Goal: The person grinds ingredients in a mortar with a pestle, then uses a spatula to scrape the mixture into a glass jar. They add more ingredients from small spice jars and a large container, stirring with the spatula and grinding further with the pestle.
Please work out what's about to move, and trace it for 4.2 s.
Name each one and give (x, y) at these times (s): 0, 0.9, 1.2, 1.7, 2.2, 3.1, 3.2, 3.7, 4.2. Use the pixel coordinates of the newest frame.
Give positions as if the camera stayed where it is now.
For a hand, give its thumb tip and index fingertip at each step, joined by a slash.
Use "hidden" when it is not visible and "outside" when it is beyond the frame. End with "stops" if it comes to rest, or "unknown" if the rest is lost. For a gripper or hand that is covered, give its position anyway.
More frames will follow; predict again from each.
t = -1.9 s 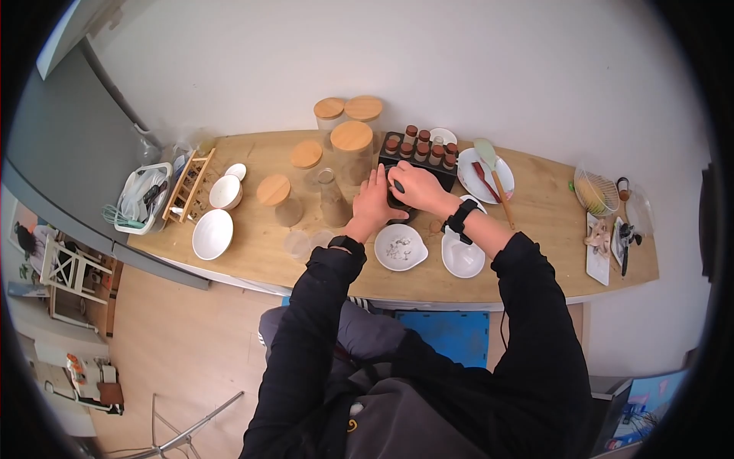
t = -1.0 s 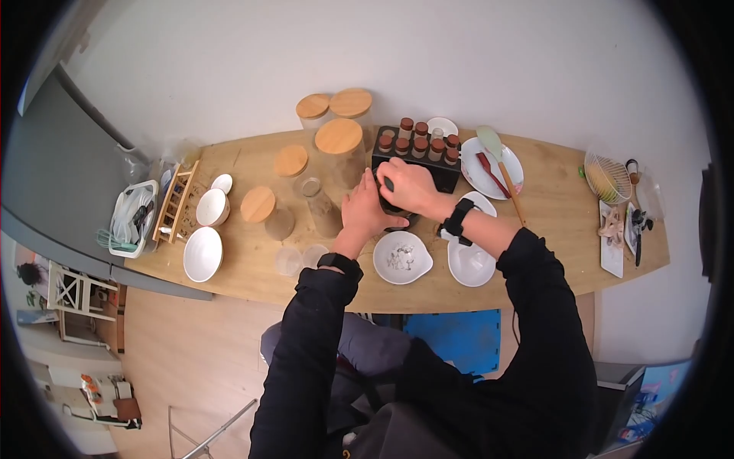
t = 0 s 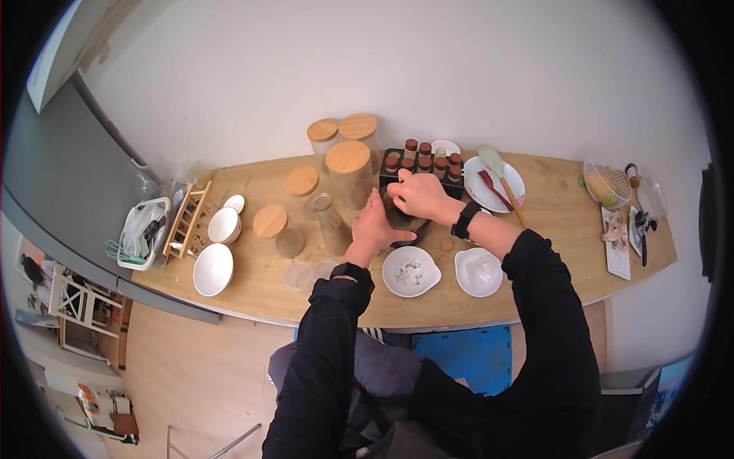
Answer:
left hand: (412, 239)/(372, 188) (411, 237)/(375, 188) (411, 239)/(374, 190) (410, 234)/(375, 187) (353, 185)/(351, 180) (338, 185)/(335, 194) (335, 184)/(334, 194) (326, 181)/(327, 191) (327, 181)/(327, 190)
right hand: (395, 198)/(398, 197) (389, 198)/(391, 196) (391, 189)/(393, 187) (394, 188)/(395, 187) (406, 182)/(406, 180) (391, 192)/(390, 192) (393, 195)/(392, 195) (390, 194)/(389, 195) (396, 175)/(395, 174)

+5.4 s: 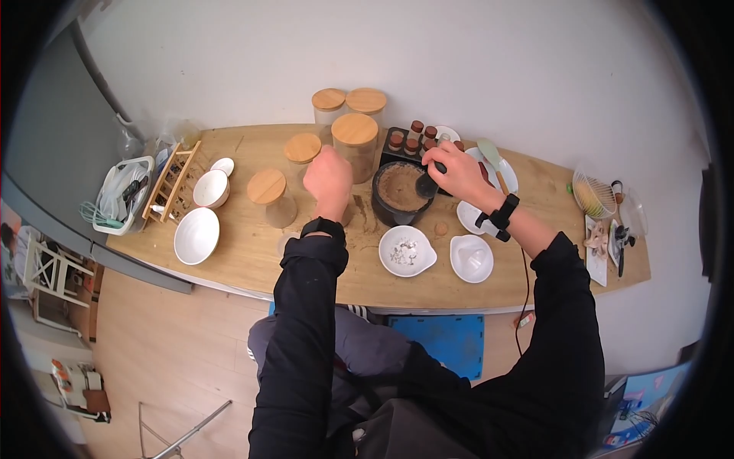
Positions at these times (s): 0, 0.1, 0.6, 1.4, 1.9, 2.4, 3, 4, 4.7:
black stone pestle: (431, 179) (427, 181) (407, 186) (399, 186) (411, 176) (398, 193) (397, 184) (404, 169) (403, 177)
right hand: (430, 166)/(428, 164) (426, 168)/(424, 167) (406, 173)/(404, 172) (394, 173)/(393, 172) (408, 162)/(407, 162) (393, 182)/(392, 181) (393, 172)/(392, 172) (403, 158)/(401, 157) (402, 161)/(400, 159)

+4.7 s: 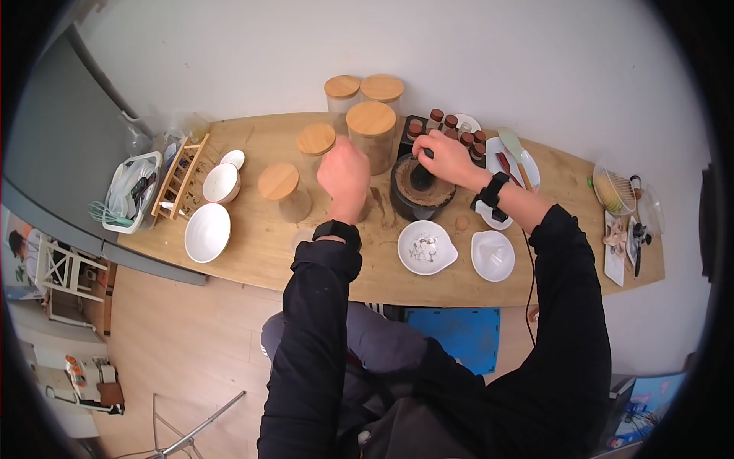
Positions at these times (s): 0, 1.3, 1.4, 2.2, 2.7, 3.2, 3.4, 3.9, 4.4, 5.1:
black stone pestle: (423, 170) (425, 181) (423, 175) (420, 180) (422, 180) (419, 178) (423, 179) (421, 178) (450, 157) (520, 178)
right hand: (423, 153)/(420, 150) (421, 168)/(420, 168) (418, 165)/(417, 165) (416, 165)/(414, 164) (417, 166)/(416, 166) (415, 164)/(414, 164) (417, 165)/(416, 163) (416, 161)/(415, 159) (459, 141)/(456, 138) (533, 170)/(535, 168)

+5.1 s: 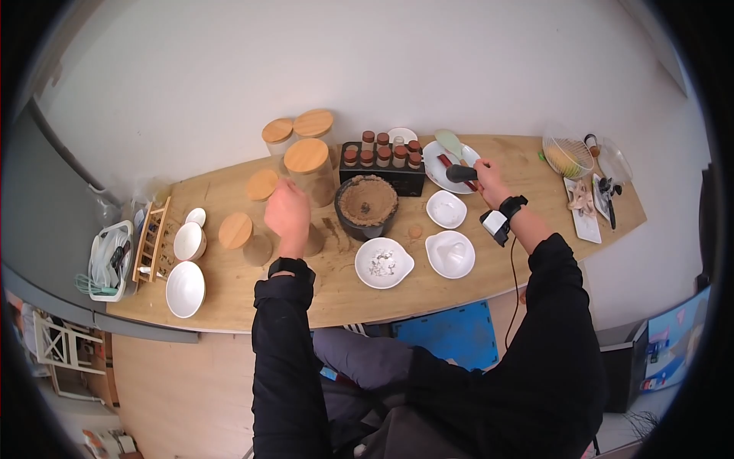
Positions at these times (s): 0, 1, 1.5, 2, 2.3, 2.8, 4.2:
mint green spatula with wooden handle: (462, 161) (462, 161) (462, 161) (465, 163) (469, 160) (457, 150) (423, 178)
right hand: (474, 162)/(475, 160) (456, 190)/(461, 176) (459, 187)/(466, 177) (468, 172)/(475, 175) (471, 170)/(475, 175) (466, 165)/(469, 158) (440, 188)/(432, 175)

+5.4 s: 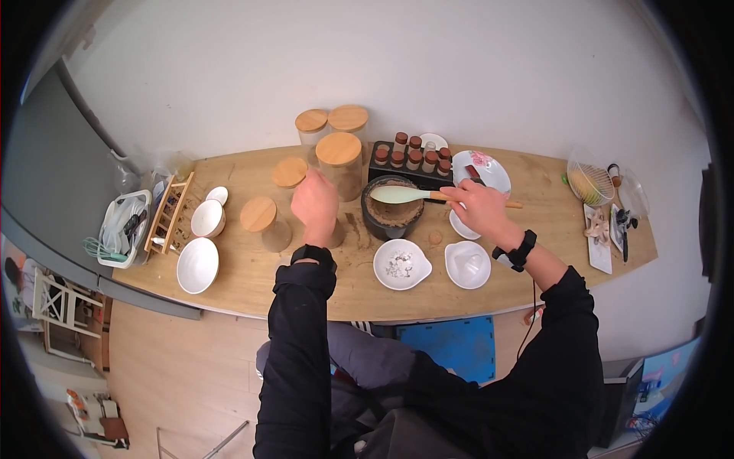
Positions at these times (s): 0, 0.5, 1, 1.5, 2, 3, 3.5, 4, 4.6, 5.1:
mint green spatula with wooden handle: (437, 196) (441, 186) (430, 173) (438, 173) (486, 197) (476, 205) (490, 202) (488, 233) (483, 236) (471, 217)
right hand: (455, 203)/(447, 192) (458, 193)/(451, 183) (441, 177)/(435, 170) (452, 178)/(444, 170) (508, 201)/(499, 195) (500, 211)/(489, 203) (510, 207)/(502, 200) (510, 242)/(502, 230) (503, 247)/(495, 236) (491, 229)/(482, 217)

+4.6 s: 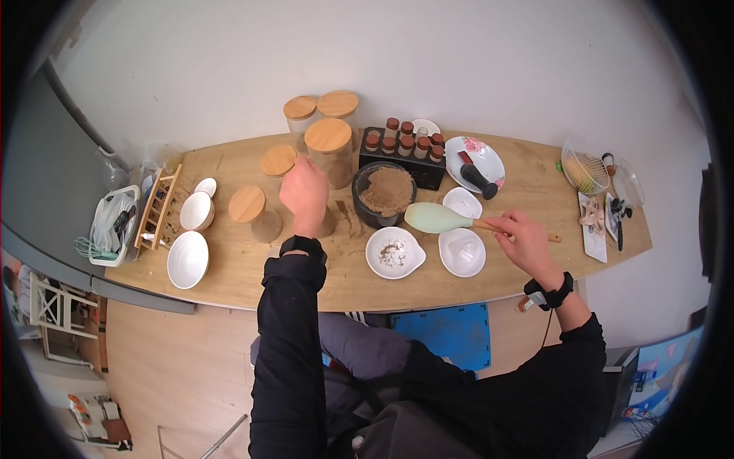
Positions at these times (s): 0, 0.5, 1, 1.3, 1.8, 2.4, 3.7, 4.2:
mint green spatula with wooden handle: (478, 224) (466, 204) (475, 219) (468, 221) (460, 201) (441, 237) (432, 237) (431, 233)
right hand: (499, 235)/(490, 223) (486, 217)/(477, 204) (496, 231)/(488, 219) (489, 231)/(480, 220) (481, 211)/(472, 200) (459, 250)/(451, 237) (450, 251)/(442, 235) (451, 246)/(442, 231)

